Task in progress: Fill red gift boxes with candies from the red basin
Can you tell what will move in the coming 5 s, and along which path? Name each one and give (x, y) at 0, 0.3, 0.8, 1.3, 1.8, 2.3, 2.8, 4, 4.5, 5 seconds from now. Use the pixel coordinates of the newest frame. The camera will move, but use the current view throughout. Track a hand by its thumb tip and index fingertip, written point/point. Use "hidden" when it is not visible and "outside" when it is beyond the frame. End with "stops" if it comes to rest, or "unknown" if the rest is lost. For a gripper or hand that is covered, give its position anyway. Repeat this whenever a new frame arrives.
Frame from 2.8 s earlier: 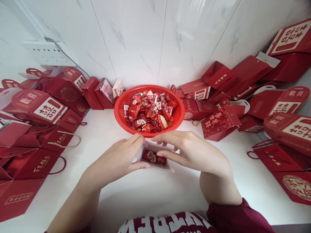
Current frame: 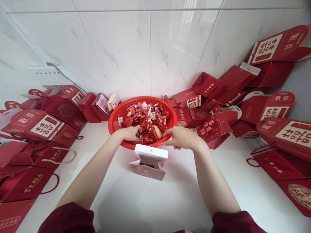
red floral gift box: (149, 164) (149, 164) (149, 164) (151, 167) (153, 177) (154, 180) (153, 177) (150, 170) (150, 174) (146, 181)
red candy with gold edge: hidden hidden hidden (152, 143) (164, 156) (162, 163) (163, 153) hidden hidden hidden
left hand: (140, 142)/(142, 133) (136, 141)/(138, 140) (133, 121)/(132, 117) (144, 155)/(146, 154) (150, 194)/(148, 171) (151, 197)/(150, 171) (151, 192)/(146, 171) (145, 179)/(142, 142) (142, 170)/(146, 164) (135, 177)/(141, 174)
right hand: (165, 143)/(165, 143) (166, 143)/(165, 142) (162, 135)/(160, 134) (154, 147)/(151, 145) (165, 162)/(164, 163) (163, 172)/(158, 166) (164, 163)/(159, 159) (164, 179)/(164, 143) (164, 168)/(154, 167) (160, 180)/(149, 178)

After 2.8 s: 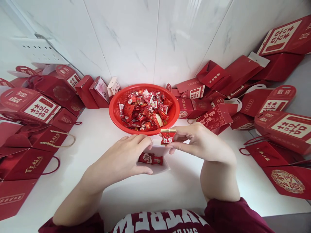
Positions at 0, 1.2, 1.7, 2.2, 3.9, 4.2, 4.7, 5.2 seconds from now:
red floral gift box: (154, 161) (152, 153) (150, 157) (146, 164) (79, 107) (81, 110) (73, 108) (73, 108)
red floral gift box: (214, 118) (214, 118) (214, 118) (214, 118) (214, 118) (215, 121) (183, 150) (164, 161)
left hand: (153, 172)/(149, 154) (148, 161)/(145, 126) (143, 154)/(147, 148) (137, 160)/(143, 157) (70, 101)/(69, 102) (76, 94)/(54, 78) (136, 129)/(144, 128) (152, 158)/(161, 156)
right hand: (168, 145)/(163, 142) (166, 160)/(168, 127) (165, 152)/(156, 151) (160, 163)/(150, 160) (203, 133)/(201, 126) (223, 117)/(241, 106) (206, 141)/(199, 143) (172, 153)/(167, 160)

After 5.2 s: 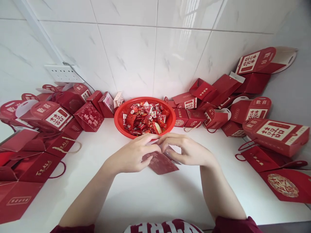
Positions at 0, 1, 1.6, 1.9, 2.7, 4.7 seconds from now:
red floral gift box: (162, 162) (149, 150) (149, 147) stops
left hand: (151, 156)/(159, 155) (146, 150)/(148, 147) (145, 154)/(148, 142) (146, 152)/(147, 144) stops
right hand: (168, 151)/(164, 156) (154, 149)/(144, 143) (153, 120)/(149, 118) (145, 105)/(146, 103) (150, 128)/(149, 117) unknown

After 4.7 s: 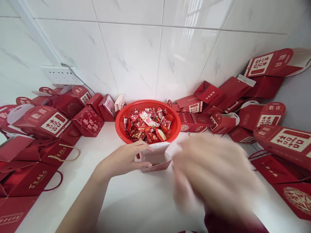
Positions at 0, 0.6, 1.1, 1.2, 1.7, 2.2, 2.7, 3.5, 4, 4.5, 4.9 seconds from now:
small orange-red candy: hidden hidden (158, 141) (157, 148) hidden hidden hidden hidden hidden hidden hidden
long dark red candy packet: hidden hidden hidden hidden hidden hidden hidden hidden hidden (164, 127) (158, 144)
left hand: (152, 164)/(154, 153) (151, 164)/(155, 154) (153, 165)/(155, 152) (153, 166)/(156, 152) (152, 165)/(155, 153) (153, 165)/(155, 152) (151, 163)/(155, 152) (150, 165)/(157, 159) (145, 163)/(153, 160) (146, 148)/(147, 145) (151, 148)/(152, 142)

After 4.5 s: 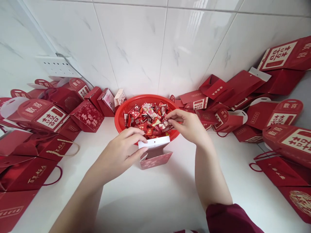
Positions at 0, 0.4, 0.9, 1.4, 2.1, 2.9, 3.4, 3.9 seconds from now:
red floral gift box: (155, 153) (155, 158) (160, 162) (160, 167) (158, 165) (155, 158) (154, 164) (150, 169)
long dark red candy packet: (165, 125) (158, 144) (177, 130) (176, 133) (158, 166) hidden hidden hidden
left hand: (145, 148)/(147, 145) (150, 148)/(152, 142) (156, 171)/(158, 160) (153, 178)/(157, 164) (154, 174)/(158, 161) (147, 154)/(148, 154) unknown
right hand: (170, 122)/(165, 121) (160, 150)/(157, 138) (177, 133)/(174, 127) (177, 136)/(173, 131) (167, 165)/(168, 170) (170, 152)/(162, 145) (167, 156)/(152, 153) (160, 163)/(149, 166)

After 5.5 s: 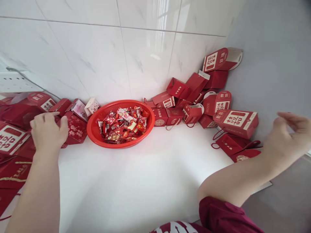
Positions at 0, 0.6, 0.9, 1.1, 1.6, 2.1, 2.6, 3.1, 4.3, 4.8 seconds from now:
red gift box with round gold emblem: (245, 157) (245, 157) (245, 157) (247, 164) (175, 158) (136, 182) (131, 182) (133, 179) (134, 176) (134, 172)
left hand: (67, 119)/(60, 114) (132, 137)/(132, 135) (132, 138)/(131, 136) (132, 138)/(131, 137) (130, 138)/(132, 135) (131, 176)/(125, 185) (117, 174)/(112, 182) (126, 172)/(115, 182) (127, 183)/(128, 156) (135, 193)/(125, 153)

